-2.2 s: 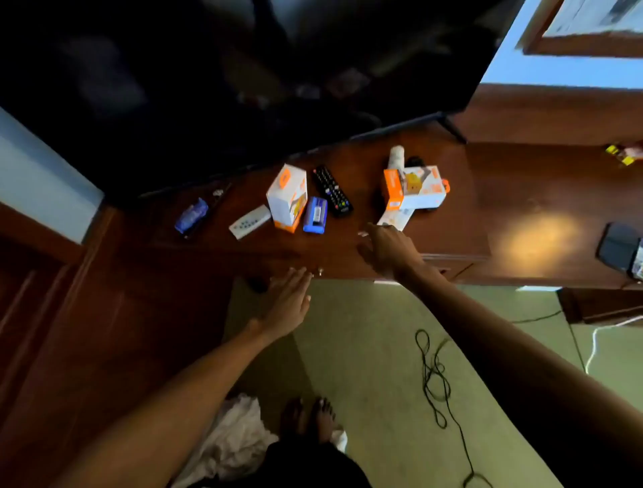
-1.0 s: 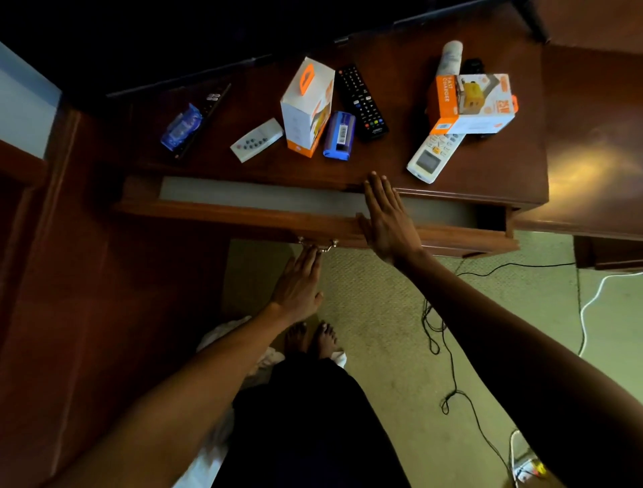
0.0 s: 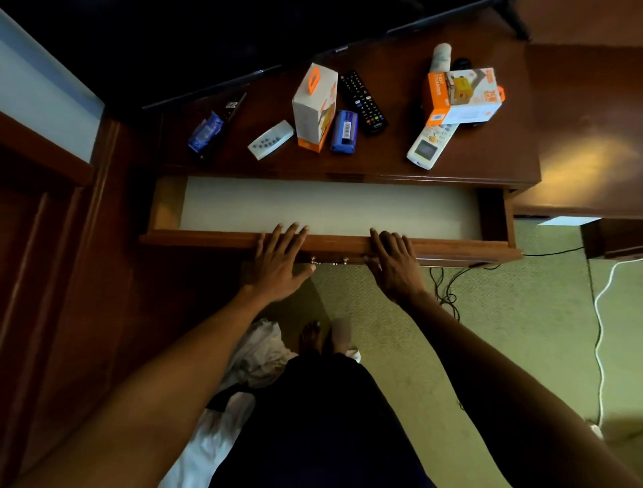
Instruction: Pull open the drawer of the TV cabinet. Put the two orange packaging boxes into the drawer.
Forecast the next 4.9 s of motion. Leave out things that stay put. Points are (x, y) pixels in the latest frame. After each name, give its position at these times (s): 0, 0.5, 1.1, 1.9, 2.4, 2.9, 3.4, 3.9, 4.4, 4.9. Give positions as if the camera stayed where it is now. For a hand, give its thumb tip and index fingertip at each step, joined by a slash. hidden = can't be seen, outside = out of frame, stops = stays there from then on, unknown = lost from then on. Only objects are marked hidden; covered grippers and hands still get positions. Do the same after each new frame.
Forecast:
wooden drawer with white bottom: (330, 217) (328, 235) (336, 241) stops
orange and white packaging box: (315, 107) (315, 107) (315, 107) (375, 32) (438, 32) (430, 17) (261, 65) (193, 224) (208, 245) (201, 244)
orange and white packaging box: (463, 97) (463, 97) (463, 97) (463, 97) (465, 91) (466, 73) (339, 73) (247, 217) (253, 239) (238, 244)
left hand: (315, 264)/(304, 226) (307, 299)/(303, 269) (307, 172)/(292, 151) (374, 44)/outside (439, 31)/outside (424, 19)/outside (249, 60)/(235, 13) (193, 218)/(201, 188) (206, 238)/(219, 220) (202, 235)/(212, 219)
right hand: (367, 259)/(376, 231) (370, 299)/(377, 273) (410, 202)/(414, 192) (491, 96)/(517, 101) (477, 88)/(498, 81) (483, 69)/(503, 40) (350, 49)/(351, 21) (247, 199)/(247, 182) (258, 223)/(260, 212) (235, 247)/(247, 220)

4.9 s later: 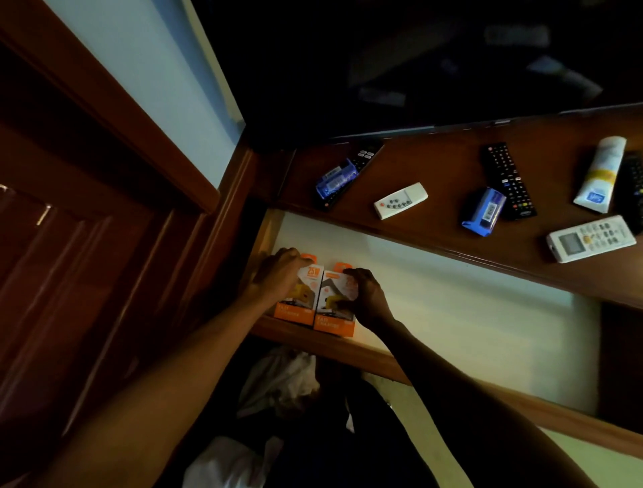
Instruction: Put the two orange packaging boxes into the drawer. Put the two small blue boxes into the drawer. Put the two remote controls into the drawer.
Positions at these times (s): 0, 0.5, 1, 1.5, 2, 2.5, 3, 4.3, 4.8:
orange and white packaging box: (299, 293) (279, 292) (283, 285) stops
orange and white packaging box: (337, 301) (310, 295) (316, 300) stops
small blue box: (337, 179) (337, 179) (337, 179) (352, 172) (381, 195) (368, 271) (366, 294) (344, 320) (344, 320)
small blue box: (485, 211) (485, 211) (485, 211) (485, 211) (479, 211) (421, 277) (393, 310) (366, 327) (366, 327)
small white remote: (401, 200) (401, 200) (401, 200) (401, 200) (401, 200) (401, 200) (401, 200) (401, 200) (422, 195)
left hand: (297, 278)/(309, 262) (285, 271)/(291, 268) (301, 224)/(299, 210) (356, 185)/(350, 157) (391, 209)/(388, 168) (380, 281)/(371, 251) (370, 304)/(366, 281) (371, 294)/(371, 277) (426, 210)/(433, 172)
right hand: (332, 303)/(347, 273) (307, 297)/(325, 268) (330, 286)/(346, 253) (451, 236)/(469, 217) (475, 236)/(493, 190) (418, 303)/(426, 252) (391, 333)/(396, 287) (382, 325)/(391, 303) (504, 240)/(504, 228)

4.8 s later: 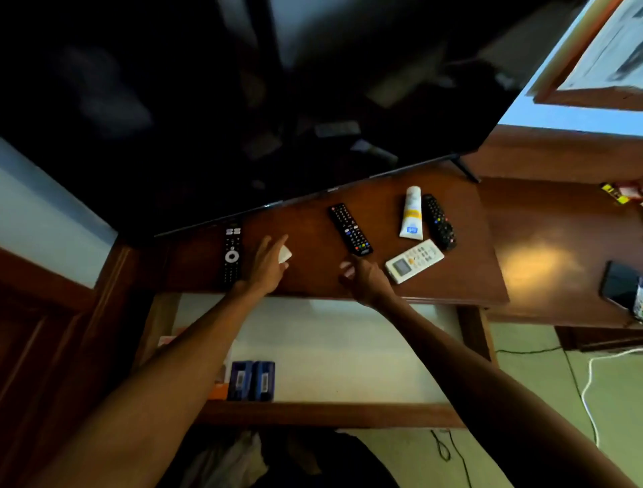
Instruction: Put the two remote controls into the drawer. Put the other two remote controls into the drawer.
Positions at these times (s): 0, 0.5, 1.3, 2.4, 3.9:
small white remote: (281, 256) (282, 255) (282, 338) (284, 382) (282, 379)
black rectangular remote: (351, 229) (344, 226) (317, 335) (309, 364) (302, 362)
slim black remote with white ring: (232, 255) (232, 255) (232, 255) (232, 255) (276, 253)
left hand: (285, 267)/(284, 237) (281, 261)/(284, 237) (285, 347)/(283, 321) (282, 371)/(282, 351) (280, 272)/(266, 243)
right hand: (342, 278)/(342, 269) (342, 235)/(347, 210) (313, 350)/(315, 316) (314, 375)/(316, 341) (368, 268)/(381, 271)

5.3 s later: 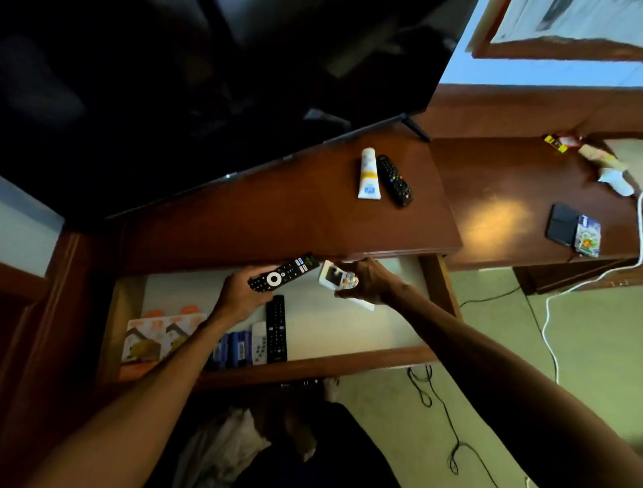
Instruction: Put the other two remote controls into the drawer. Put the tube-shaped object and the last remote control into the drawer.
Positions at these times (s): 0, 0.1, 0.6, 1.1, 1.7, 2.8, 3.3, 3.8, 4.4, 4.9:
slim black remote with white ring: (281, 275) (280, 289) (305, 302) (311, 310) (304, 322) (294, 321) stops
white remote with display: (345, 284) (342, 298) (347, 311) (347, 315) (345, 316) (313, 326) stops
white tube with yellow band: (369, 174) (369, 174) (369, 174) (369, 174) (369, 174) (369, 174) (369, 174) (370, 170) (346, 211) (336, 304)
rounded black remote with colored buttons: (394, 180) (394, 180) (394, 180) (394, 180) (394, 180) (394, 180) (394, 180) (393, 173) (394, 197) (388, 285)
left hand: (271, 297)/(275, 266) (269, 315)/(273, 285) (303, 318)/(297, 296) (316, 329)/(303, 306) (313, 317)/(320, 280) (300, 296)/(300, 283) (361, 190)/(358, 184) (384, 167)/(371, 141) (356, 208)/(352, 175) (344, 304)/(346, 269)
right hand: (337, 294)/(336, 266) (335, 310)/(335, 277) (335, 311)/(345, 295) (337, 312)/(349, 283) (352, 332)/(350, 289) (319, 314)/(326, 294) (399, 193)/(406, 188) (393, 182)/(401, 155) (396, 209)/(397, 189) (389, 299)/(388, 270)

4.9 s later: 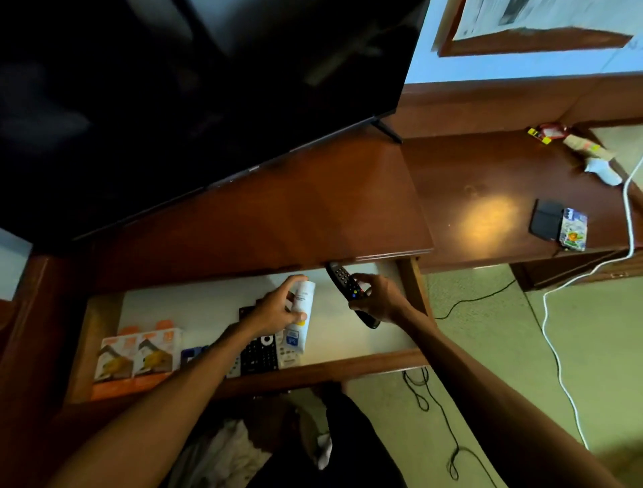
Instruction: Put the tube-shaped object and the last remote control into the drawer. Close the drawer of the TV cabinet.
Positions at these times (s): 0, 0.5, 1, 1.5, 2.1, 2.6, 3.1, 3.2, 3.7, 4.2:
wooden drawer with white bottom: (256, 334) (256, 334) (256, 334) (256, 334) (256, 334) (257, 331) (255, 302) (255, 296) (256, 282) (245, 273)
white tube with yellow band: (299, 316) (318, 315) (317, 328) (307, 330) (299, 333) (299, 333) (299, 333) (299, 333) hidden hidden
rounded black remote with colored buttons: (352, 294) (360, 308) (341, 307) (325, 324) (316, 325) (316, 325) (316, 325) hidden hidden hidden
left hand: (305, 315)/(308, 280) (323, 316)/(322, 289) (320, 322)/(316, 295) (301, 319)/(299, 295) (229, 359)/(226, 345) (213, 405)/(218, 358) (215, 336)/(213, 279) (216, 325)/(211, 266) (214, 287)/(218, 249) (216, 277)/(218, 257)
right hand: (350, 308)/(351, 278) (356, 321)/(362, 302) (340, 318)/(336, 285) (322, 327)/(327, 313) (292, 371)/(304, 349) (301, 385)/(303, 366) (300, 324)/(300, 273) (297, 311)/(299, 257) (309, 282)/(305, 254) (287, 300)/(287, 279)

